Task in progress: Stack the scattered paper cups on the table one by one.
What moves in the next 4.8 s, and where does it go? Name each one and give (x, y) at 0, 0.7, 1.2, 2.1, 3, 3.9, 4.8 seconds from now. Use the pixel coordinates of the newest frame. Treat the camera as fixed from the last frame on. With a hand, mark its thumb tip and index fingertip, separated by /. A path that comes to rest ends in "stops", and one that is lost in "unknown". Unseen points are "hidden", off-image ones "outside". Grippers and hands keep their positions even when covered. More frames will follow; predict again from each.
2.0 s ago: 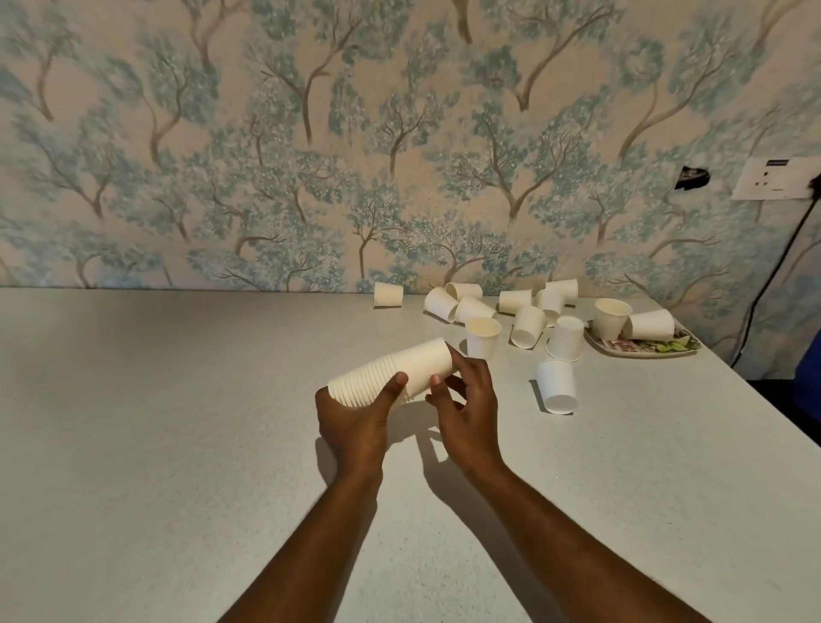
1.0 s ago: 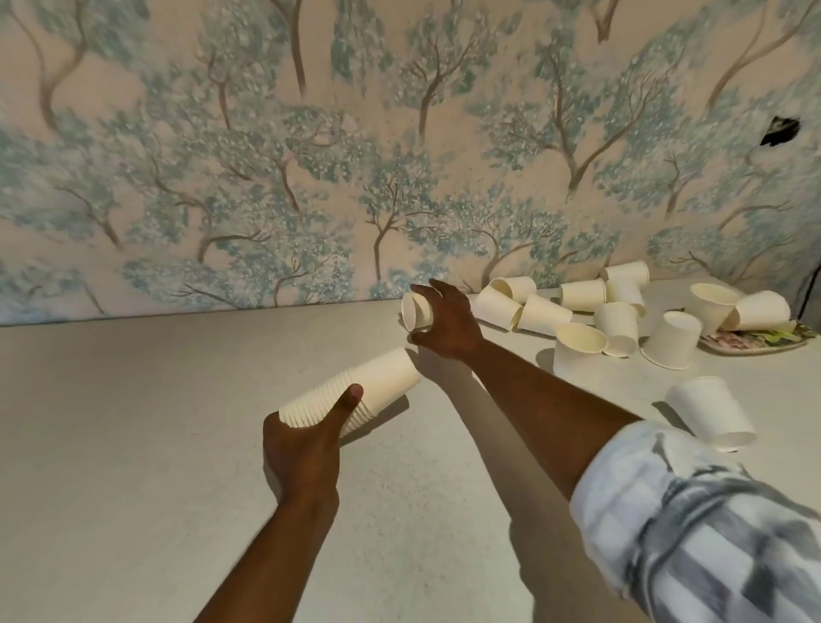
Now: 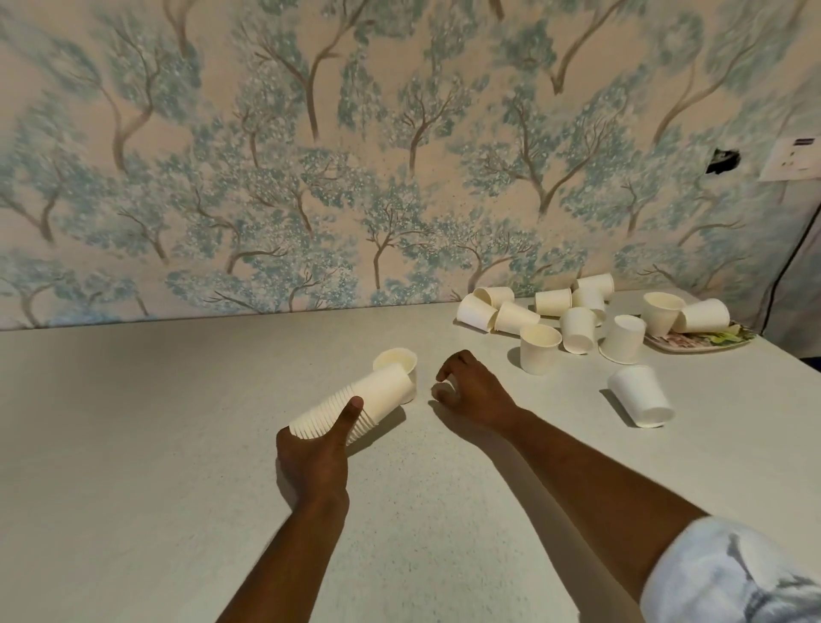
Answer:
tall stack of white paper cups: (353, 405) (292, 415) (467, 425) outside (735, 370) (746, 367) (745, 355)
white paper cup: (396, 366) (395, 402) (519, 420) hidden hidden hidden hidden
white paper cup: (704, 316) (704, 316) (704, 316) (704, 316) (704, 316) (671, 285) (693, 300)
white paper cup: (662, 313) (662, 313) (662, 313) (662, 313) (662, 313) (662, 313) (683, 310)
left hand: (354, 400)/(315, 413) (297, 420)/(231, 423) (481, 437)/(399, 402) outside/(818, 404) (777, 404)/(724, 375) (785, 404)/(729, 364) (805, 394)/(720, 355)
right hand: (433, 395)/(441, 378) (390, 431)/(397, 390) (501, 461)/(513, 352) outside/(816, 384) (761, 366)/(754, 335) (702, 295)/(690, 268) (707, 302)/(709, 286)

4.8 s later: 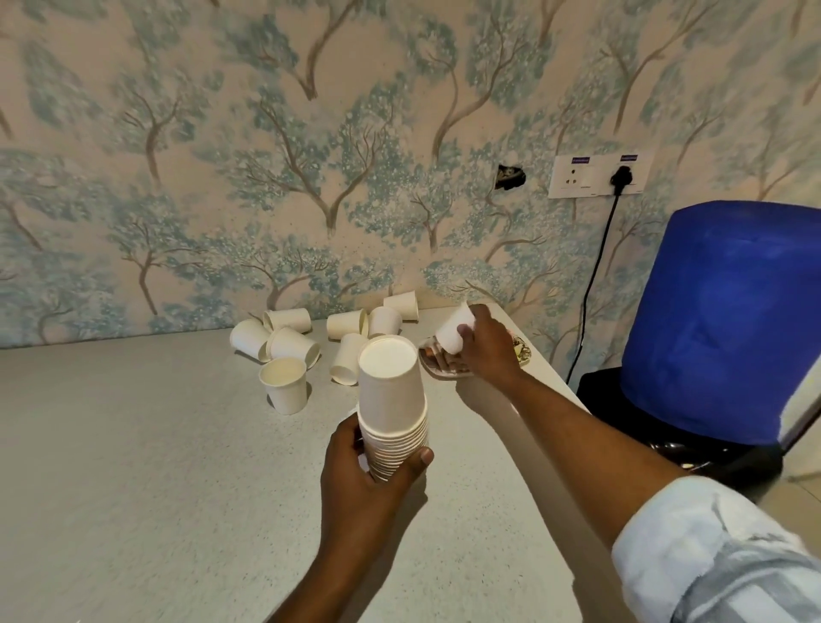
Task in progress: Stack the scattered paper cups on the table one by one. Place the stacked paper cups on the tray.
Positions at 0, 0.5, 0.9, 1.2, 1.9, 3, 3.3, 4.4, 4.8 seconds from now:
tall stack of white paper cups: (391, 406) (361, 408) (336, 428) (333, 417) (468, 376) (487, 313) (458, 315) stops
white paper cup: (459, 324) (459, 320) (428, 378) (409, 400) hidden hidden hidden hidden hidden
white paper cup: (452, 334) (479, 320) (450, 374) (429, 404) (491, 340) hidden hidden hidden hidden
left hand: (432, 452)/(375, 405) (373, 450)/(334, 409) (338, 475)/(290, 412) (336, 463)/(291, 394) (472, 436)/(421, 345) (500, 432)/(456, 398) (501, 436)/(460, 398) (491, 475)/(466, 445) (396, 529)/(389, 507)
right hand: (463, 327)/(471, 309) (485, 260)/(439, 294) (437, 346)/(395, 358) (408, 379)/(374, 388) (496, 340)/(457, 356) (469, 343)/(498, 294) (441, 344)/(471, 296) (482, 404)/(487, 379) (404, 461)/(411, 427)

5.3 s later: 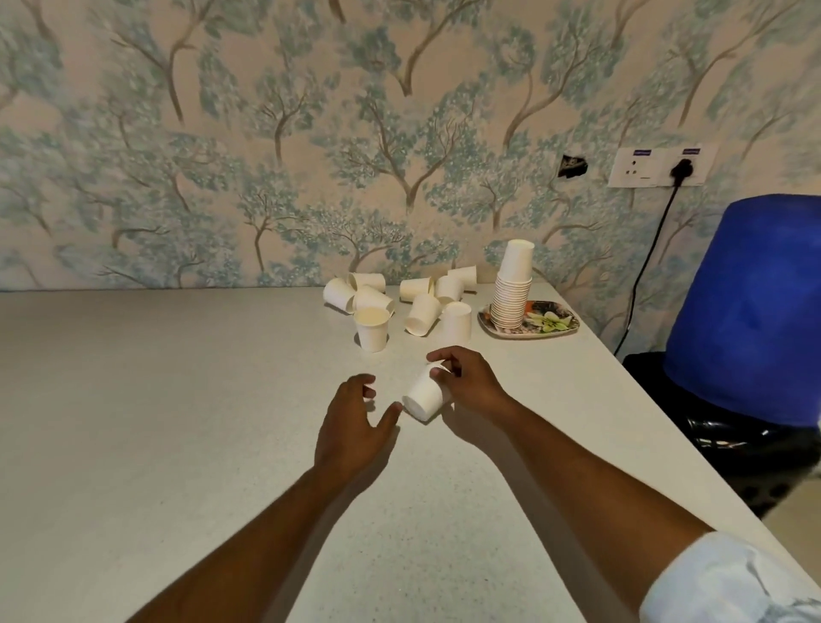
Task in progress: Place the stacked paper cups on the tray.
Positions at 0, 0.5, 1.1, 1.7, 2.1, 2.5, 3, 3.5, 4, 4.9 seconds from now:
white paper cup: (427, 392) (401, 392) (366, 370) (378, 363) (402, 368) (438, 391) (451, 405) (448, 380) (438, 371) (443, 385)
white paper cup: (455, 322) (455, 322) (444, 324) (441, 350) (425, 381) (446, 397) (457, 411) (454, 387) (444, 378) hidden
white paper cup: (372, 329) (372, 329) (372, 329) (372, 329) (372, 329) (372, 329) (372, 329) (378, 329) (385, 330) (435, 380)
left hand: (399, 404)/(374, 377) (421, 403)/(393, 359) (382, 372)/(358, 345) (392, 368)/(373, 357) (404, 375)/(395, 351) (436, 389)/(425, 358) (415, 409)/(391, 380) (380, 349)/(374, 312) (379, 334)/(380, 323) (445, 378)/(442, 370)
right hand: (435, 372)/(431, 360) (434, 346)/(438, 342) (436, 340)/(440, 302) (437, 332)/(450, 328) (438, 375)/(433, 368) (462, 378)/(446, 380) (480, 393)/(465, 406) (468, 370)/(457, 382) (459, 360)/(450, 371) (459, 368)/(452, 372)

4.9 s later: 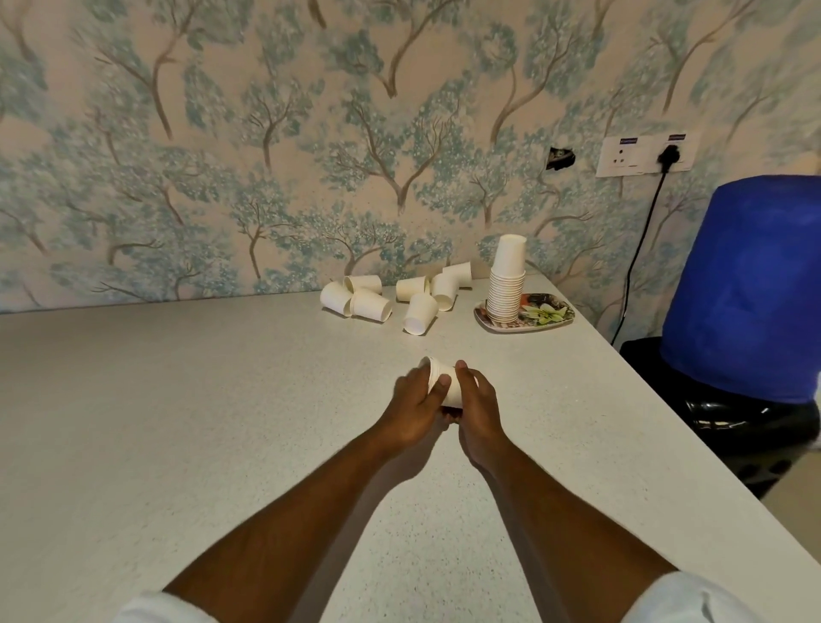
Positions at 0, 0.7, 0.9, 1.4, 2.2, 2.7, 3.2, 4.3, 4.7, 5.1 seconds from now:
white paper cup: (443, 383) (464, 362) (464, 358) (458, 362) (429, 382) (386, 383) (371, 355) (363, 358) (384, 400) (410, 413)
white paper cup: (419, 313) (428, 310) (431, 309) (407, 322) (417, 378) hidden hidden hidden hidden hidden
white paper cup: (444, 292) (444, 292) (444, 292) (444, 292) (444, 292) (444, 292) (444, 292) (428, 332) (455, 421) (449, 421)
left hand: (444, 376)/(441, 368) (438, 311)/(439, 281) (432, 315)/(439, 293) (398, 307)/(391, 312) (424, 370)/(422, 365) (383, 383)/(378, 376) (369, 358)/(362, 349) (353, 364)/(352, 353) (371, 400)/(369, 388) (402, 410)/(403, 396)
right hand: (457, 365)/(451, 369) (488, 367)/(476, 365) (487, 364)/(478, 360) (478, 361)/(476, 362) (446, 370)/(437, 372) (433, 358)/(431, 359) (439, 310)/(442, 304) (445, 322)/(439, 330) (430, 427)/(446, 400) (429, 448)/(443, 381)

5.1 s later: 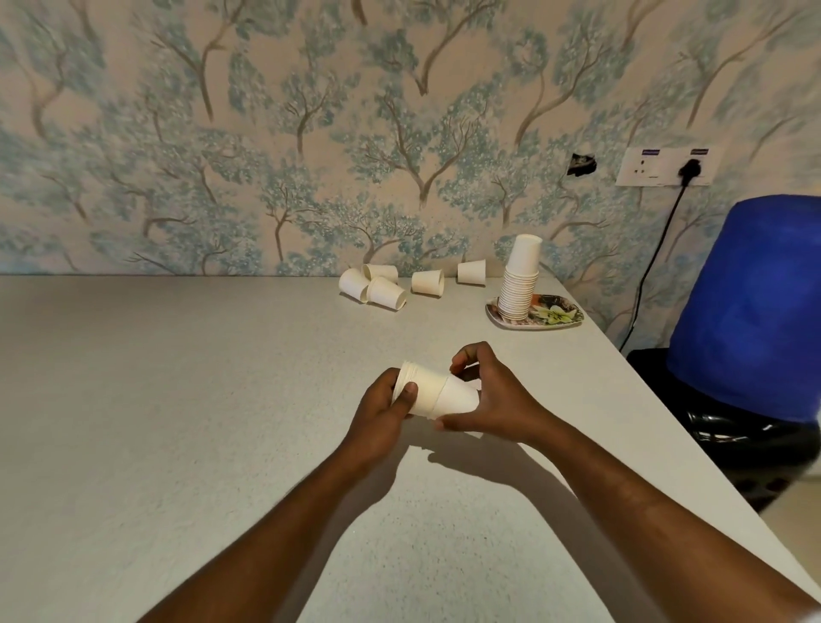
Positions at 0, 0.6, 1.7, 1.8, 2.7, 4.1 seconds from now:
white paper cup: (419, 388) (432, 379) (385, 327) (386, 327) (387, 346) (393, 365)
white paper cup: (455, 399) (442, 383) hidden hidden hidden hidden
white paper cup: (471, 272) (471, 272) (468, 269) (463, 268) (456, 336) (412, 367)
left hand: (412, 384)/(414, 373) (433, 380)/(424, 363) (381, 327)/(378, 321) (382, 327)/(378, 321) (384, 347)/(376, 339) (395, 365)/(383, 349)
right hand: (435, 422)/(453, 362) (418, 409)/(436, 348) (464, 285)/(470, 269) (464, 286)/(467, 273) (444, 321)/(472, 326) (423, 350)/(426, 343)

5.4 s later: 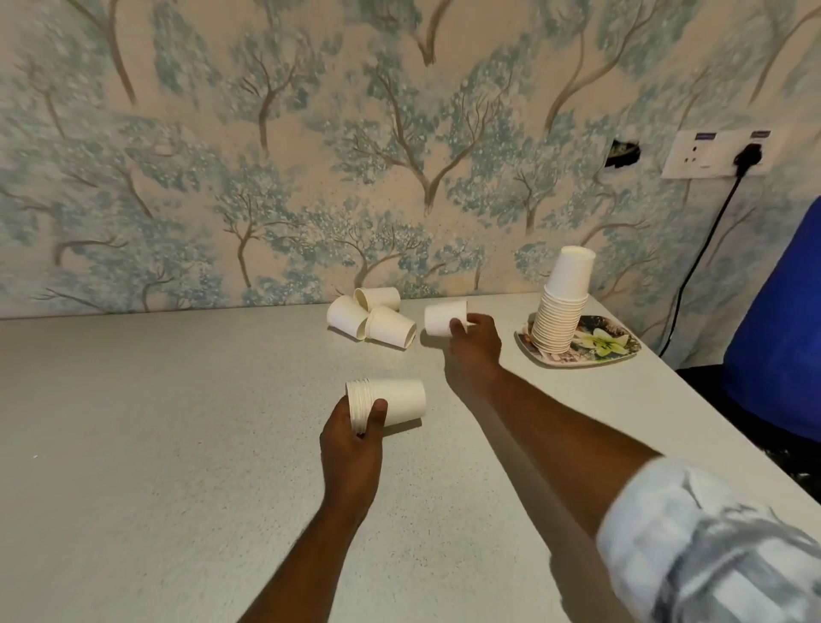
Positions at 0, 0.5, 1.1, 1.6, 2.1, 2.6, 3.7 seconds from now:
white paper cup: (384, 403) (423, 453) (428, 522) (443, 493) (352, 424) (356, 426) (438, 542)
white paper cup: (444, 319) (498, 465) (488, 497) (468, 480) hidden hidden hidden
white paper cup: (391, 328) (391, 328) (391, 328) (391, 328) (391, 328) (383, 327) (475, 537)
left hand: (383, 402)/(364, 389) (423, 454)/(406, 431) (436, 519)/(428, 489) (454, 510)/(419, 466) (356, 436)/(333, 410) (358, 432)/(338, 410) (442, 562)/(415, 511)
right hand: (457, 322)/(467, 317) (483, 477)/(503, 433) (495, 554)/(502, 471) (477, 512)/(458, 444) (436, 363)/(443, 370) (380, 339)/(404, 314) (496, 566)/(493, 500)

